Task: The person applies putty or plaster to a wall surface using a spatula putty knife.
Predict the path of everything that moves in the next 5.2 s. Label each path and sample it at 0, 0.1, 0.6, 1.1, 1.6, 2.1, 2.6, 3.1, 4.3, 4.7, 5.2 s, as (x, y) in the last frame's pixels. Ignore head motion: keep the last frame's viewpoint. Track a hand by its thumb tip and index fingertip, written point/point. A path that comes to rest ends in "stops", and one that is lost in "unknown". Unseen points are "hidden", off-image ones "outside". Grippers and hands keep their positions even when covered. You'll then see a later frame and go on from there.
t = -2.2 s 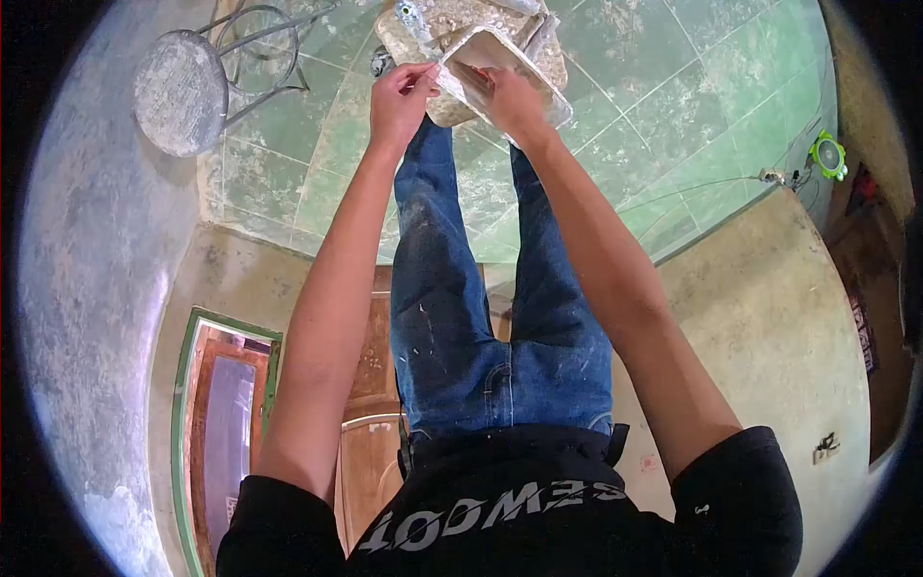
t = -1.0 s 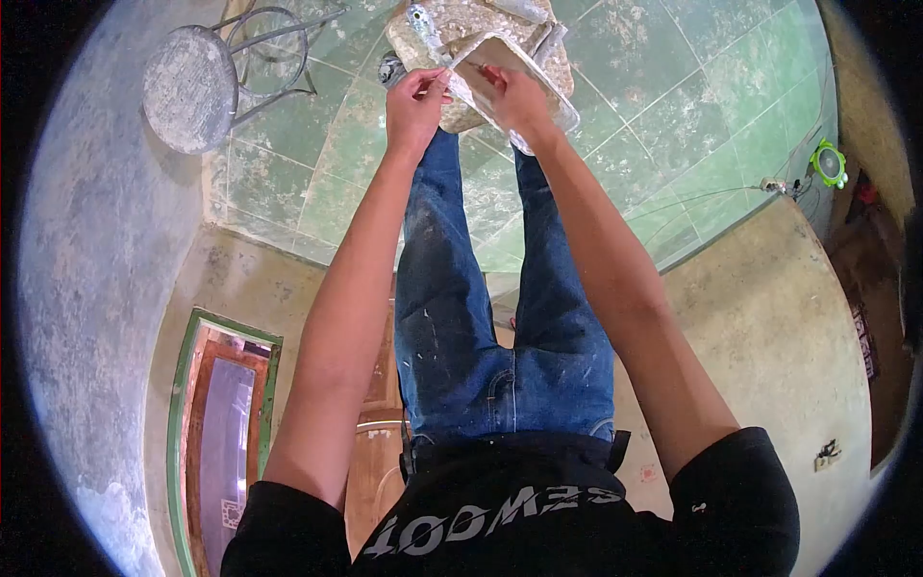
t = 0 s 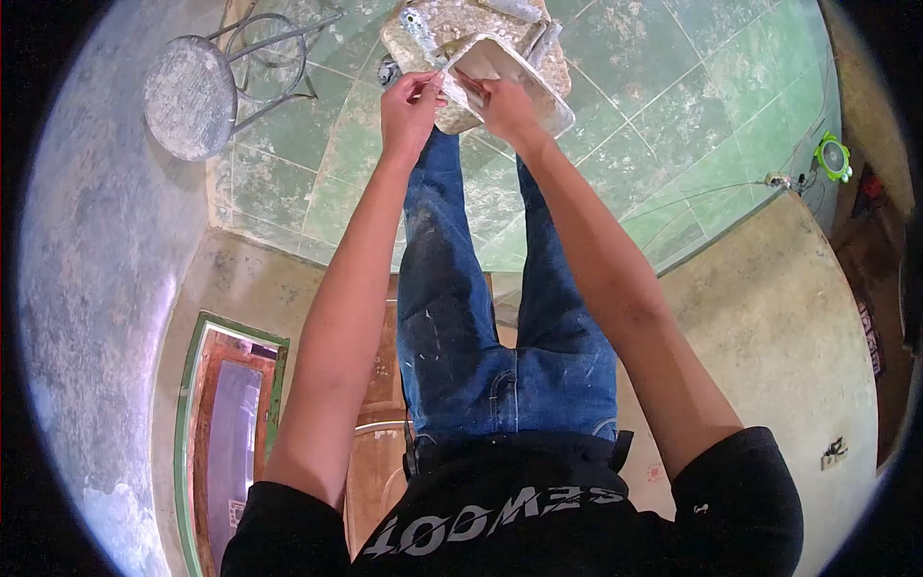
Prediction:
red plastic putty spatula: (470, 87) (477, 83) (471, 94) (467, 96) (479, 111) (487, 116) (489, 121) (489, 124) (470, 95) (471, 96) (505, 134)
right hand: (471, 91)/(474, 81) (481, 90)/(474, 84) (476, 100)/(472, 83) (469, 99)/(460, 93) (491, 120)/(476, 105) (503, 126)/(489, 111) (504, 131)/(490, 115) (506, 137)/(493, 123) (480, 100)/(472, 88) (481, 102)/(473, 88) (519, 148)/(509, 132)

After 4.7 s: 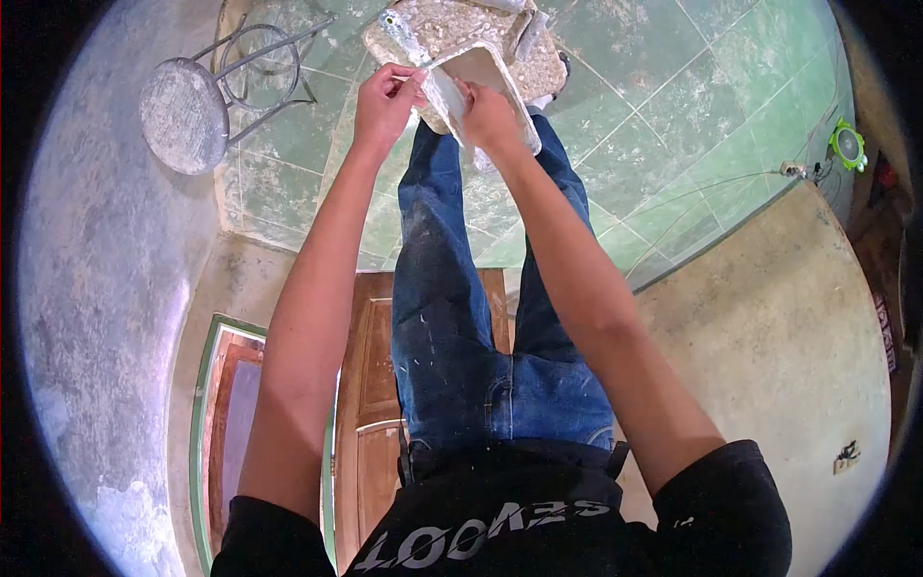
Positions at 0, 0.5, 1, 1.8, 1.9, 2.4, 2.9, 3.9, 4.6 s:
red plastic putty spatula: (454, 95) (485, 134) (473, 130) (468, 115) (459, 117) (452, 105) (459, 107) (471, 100) (469, 105)
right hand: (464, 101)/(456, 87) (500, 149)/(490, 132) (491, 141)/(479, 127) (484, 128)/(473, 112) (480, 134)/(468, 117) (468, 112)/(460, 98) (472, 113)/(469, 102) (479, 106)/(473, 92) (480, 116)/(473, 93)

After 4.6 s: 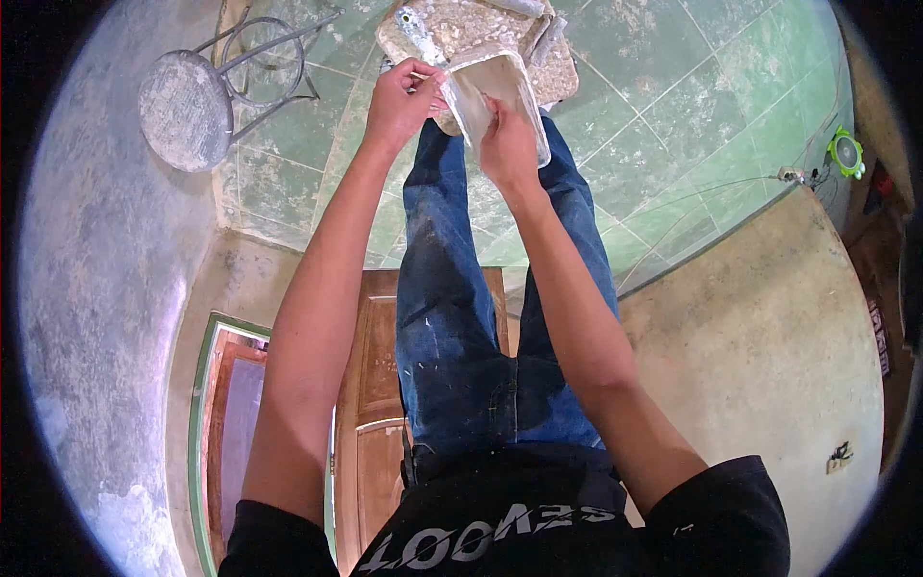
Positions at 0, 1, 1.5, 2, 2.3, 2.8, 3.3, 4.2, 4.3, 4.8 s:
red plastic putty spatula: (486, 110) (467, 113) (469, 108) (471, 105) (483, 117) (471, 106) (472, 112) (482, 128) (480, 120) (491, 100)
right hand: (497, 121)/(490, 98) (479, 126)/(470, 106) (478, 111)/(472, 99) (480, 116)/(472, 101) (495, 124)/(485, 105) (484, 116)/(471, 99) (486, 118)/(476, 103) (494, 136)/(483, 115) (489, 124)/(479, 105) (493, 111)/(496, 89)

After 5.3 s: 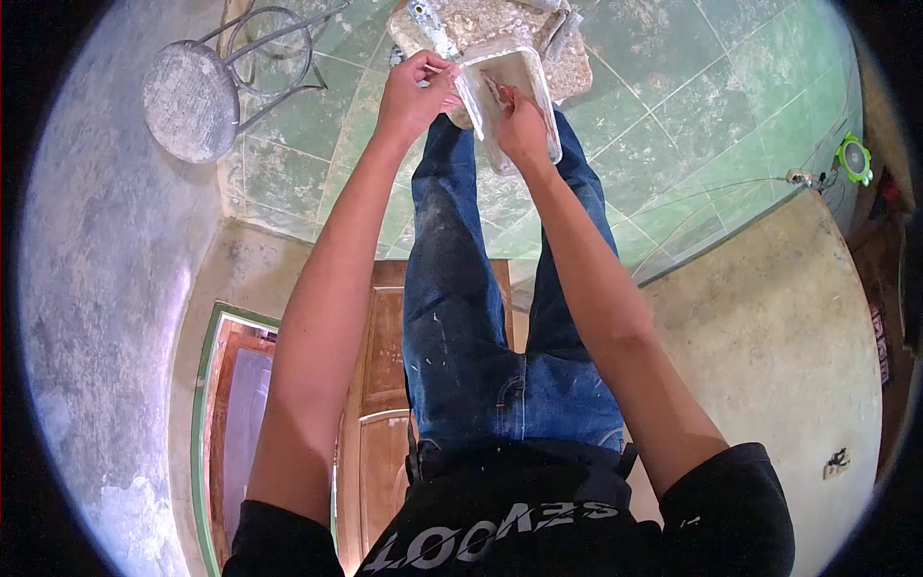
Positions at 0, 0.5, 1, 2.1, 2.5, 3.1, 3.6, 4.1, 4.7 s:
red plastic putty spatula: (498, 95) (495, 108) (534, 126) (532, 148) (562, 305) hidden hidden hidden hidden
white rectangular putty tub: (508, 105) (507, 105) (505, 105) (491, 98) stops
left hand: (458, 67)/(453, 71) (459, 69)/(456, 68) (460, 69)/(455, 69) (433, 260)/(438, 260) (426, 310)/(435, 299) (431, 318)/(440, 307) (674, 253)/(656, 252) unknown
right hand: (508, 106)/(503, 86) (509, 110)/(501, 102) (545, 134)/(536, 118) (550, 161)/(537, 147) (597, 328)/(581, 276) unknown

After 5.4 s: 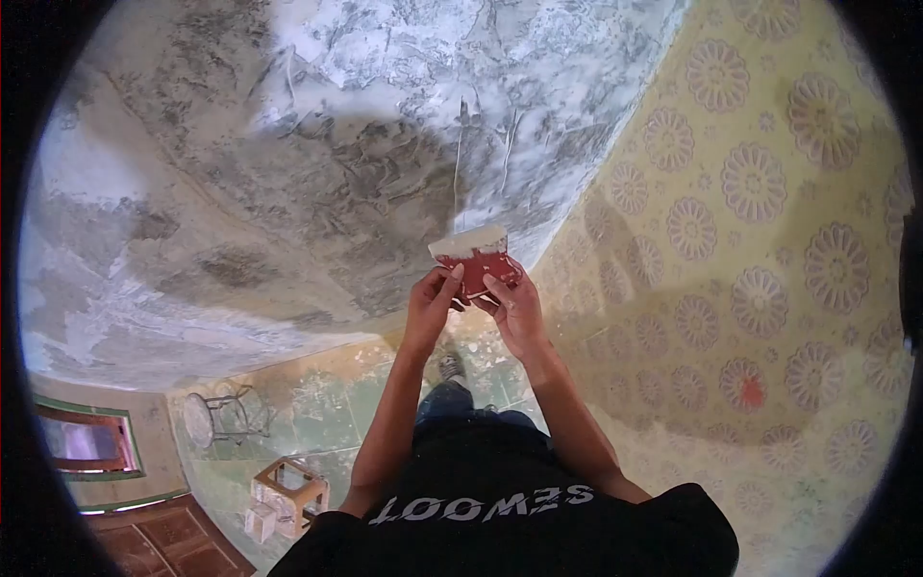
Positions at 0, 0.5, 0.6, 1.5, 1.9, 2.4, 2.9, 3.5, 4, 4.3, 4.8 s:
red plastic putty spatula: (475, 263) (468, 212) (468, 204) (491, 132) (490, 220) (486, 150) (501, 215) (518, 180) (497, 205) (462, 177) (473, 222)
thin white cigarette-like stick: hidden hidden hidden (466, 157) (475, 249) (465, 187) (329, 229) (199, 286) (168, 278) hidden hidden
left hand: (458, 270)/(465, 282) (449, 215)/(452, 226) (449, 205)/(452, 217) (463, 126)/(475, 139) (476, 224)/(481, 232) (451, 149)/(467, 156) (487, 226)/(493, 235) (189, 265)/(194, 266) (167, 264)/(163, 267) (182, 308)/(184, 305) (277, 324)/(275, 320)
right hand: (490, 274)/(492, 256) (495, 211)/(480, 217) (498, 199)/(482, 208) (538, 123)/(510, 142) (516, 212)/(502, 223) (516, 125)/(502, 152) (514, 216)/(504, 221) (510, 191)/(529, 163) (486, 216)/(495, 190) (459, 182)/(459, 170) (458, 235)/(473, 212)

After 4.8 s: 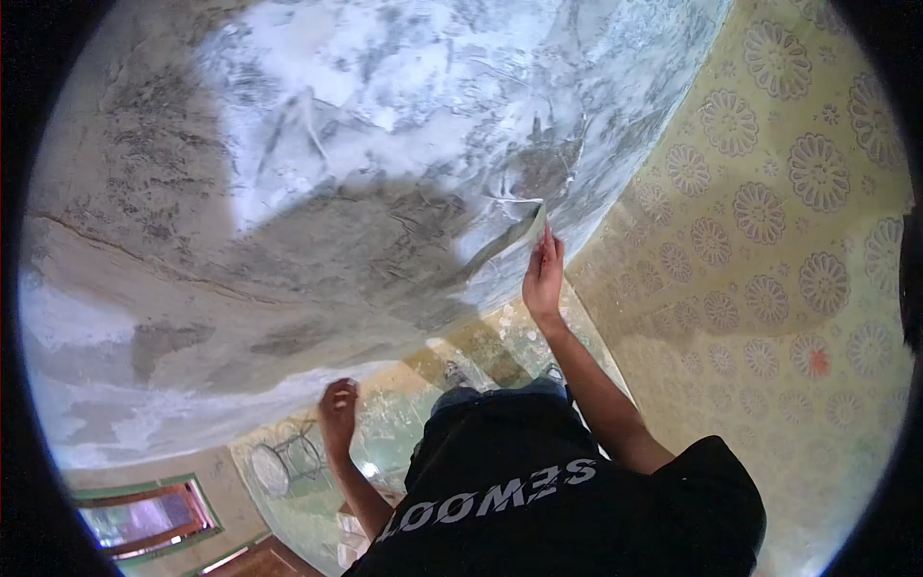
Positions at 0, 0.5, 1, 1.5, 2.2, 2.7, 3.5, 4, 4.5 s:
red plastic putty spatula: (541, 235) (507, 224) (520, 239) (509, 232) (470, 254) (494, 246) (557, 232) (568, 177) (600, 207)
thin white cigarette-like stick: hidden hidden hidden (421, 388) (414, 390) (406, 404) (411, 384) hidden hidden
left hand: (352, 387)/(348, 382) (358, 382)/(360, 380) (389, 372)/(386, 367) (426, 388)/(421, 382) (421, 390)/(415, 386) (413, 403)/(409, 398) (417, 384)/(412, 378) (437, 360)/(432, 354) (430, 373)/(424, 365)
right hand: (527, 252)/(538, 224) (496, 232)/(513, 208) (509, 252)/(530, 226) (507, 269)/(499, 233) (476, 288)/(470, 248) (480, 266)/(506, 232) (548, 245)/(564, 218) (554, 219)/(574, 167) (587, 226)/(607, 192)

